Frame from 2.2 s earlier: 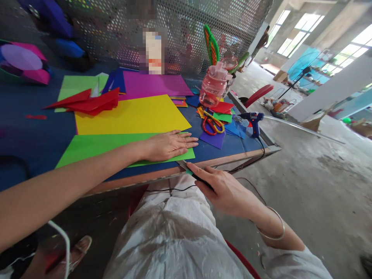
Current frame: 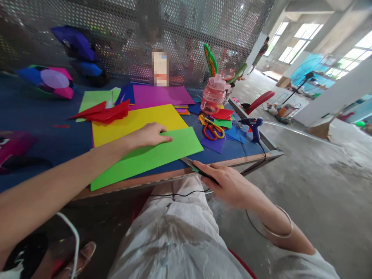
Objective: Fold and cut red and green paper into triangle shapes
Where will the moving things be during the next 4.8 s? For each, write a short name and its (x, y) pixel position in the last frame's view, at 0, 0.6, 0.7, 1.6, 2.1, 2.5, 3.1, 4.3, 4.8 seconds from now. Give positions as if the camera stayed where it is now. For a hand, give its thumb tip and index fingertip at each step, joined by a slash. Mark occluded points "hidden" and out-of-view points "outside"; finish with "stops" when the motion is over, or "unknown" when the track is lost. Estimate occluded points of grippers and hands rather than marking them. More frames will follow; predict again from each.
green paper sheet: (148, 157) (154, 160) stops
utility knife with black and teal handle: (197, 170) (205, 167) (205, 167) (202, 170) (200, 170) (204, 168) (200, 169) (193, 173) (190, 176)
left hand: (174, 139)/(163, 141) (183, 149)/(194, 143) (184, 151)/(195, 148) (185, 155)/(195, 153) (185, 155)/(196, 152) (184, 150)/(193, 138) (185, 153)/(195, 151) stops
right hand: (203, 177)/(192, 161) (211, 175)/(200, 159) (211, 175)/(200, 159) (209, 177)/(196, 163) (207, 178)/(196, 162) (209, 176)/(199, 160) (205, 177)/(194, 160) (199, 181)/(187, 165) unknown

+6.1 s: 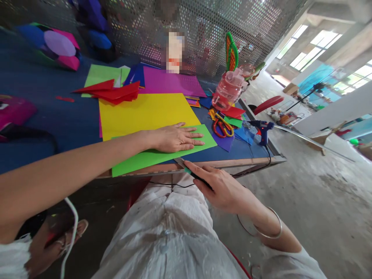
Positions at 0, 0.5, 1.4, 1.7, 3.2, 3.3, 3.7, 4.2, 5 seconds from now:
green paper sheet: (162, 151) (160, 150) (160, 150) (160, 150) (161, 150) (161, 150) (163, 149) (174, 138) (180, 135)
utility knife with black and teal handle: (189, 171) (190, 170) (185, 174) (184, 175) (176, 180) (176, 180) (175, 177) (183, 170) (194, 160)
left hand: (194, 149)/(202, 146) (180, 149)/(192, 147) (180, 151)/(192, 148) (180, 152)/(192, 148) (180, 155)/(192, 149) (180, 155)/(193, 149) (178, 143)/(174, 116) (184, 126)/(180, 122) (182, 144)/(193, 143)

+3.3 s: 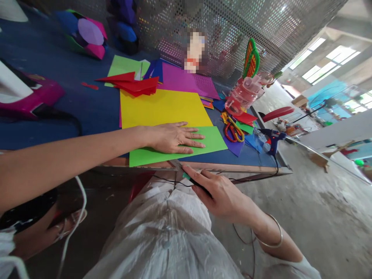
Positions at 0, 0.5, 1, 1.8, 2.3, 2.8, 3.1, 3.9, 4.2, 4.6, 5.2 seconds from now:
green paper sheet: (174, 146) (175, 146) (186, 136) (193, 134) (194, 135) (194, 134) (195, 134) (194, 134) (194, 134) (194, 135) hidden
utility knife with black and teal handle: (188, 177) (187, 175) (195, 169) (207, 161) (206, 163) (205, 162) (204, 160) (201, 163) (199, 163) (198, 162) (194, 165)
left hand: (193, 154)/(204, 149) (190, 142)/(189, 114) (197, 126)/(194, 121) (196, 144)/(204, 143) stops

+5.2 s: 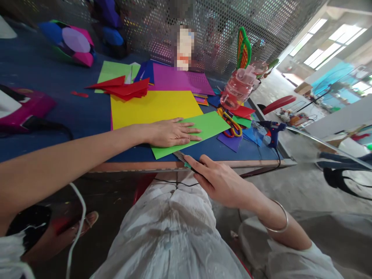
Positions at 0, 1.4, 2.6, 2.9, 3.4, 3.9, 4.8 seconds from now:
green paper sheet: hidden (189, 132) (189, 131) (187, 133) (185, 132) (183, 133) (170, 111)
utility knife with black and teal handle: (188, 164) (179, 171) (173, 179) (205, 171) (246, 125) (247, 130) (247, 130)
right hand: (196, 174)/(182, 156) (189, 182)/(177, 163) (184, 192)/(169, 171) (213, 185)/(198, 160) (241, 128)/(246, 114) (209, 125)/(206, 111) (195, 110)/(190, 102)

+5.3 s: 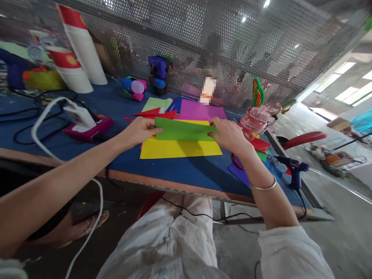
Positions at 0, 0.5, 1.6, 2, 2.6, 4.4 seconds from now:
green paper sheet: (184, 129) (184, 142) (187, 144) (190, 143) (182, 140) (169, 140)
left hand: (166, 128)/(167, 128) (162, 126)/(158, 128) unknown
right hand: (210, 133)/(209, 126) (211, 138)/(207, 136) (211, 142)/(206, 140) (206, 140)/(208, 135) (206, 138)/(204, 136) (200, 160)/(199, 165)

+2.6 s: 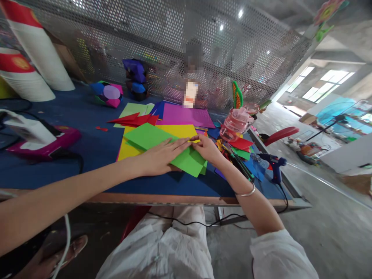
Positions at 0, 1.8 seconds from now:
green paper sheet: (166, 148) (151, 150)
left hand: (176, 165)/(191, 143) (162, 190)/(182, 171)
right hand: (192, 143)/(189, 142) (186, 168)/(185, 173)

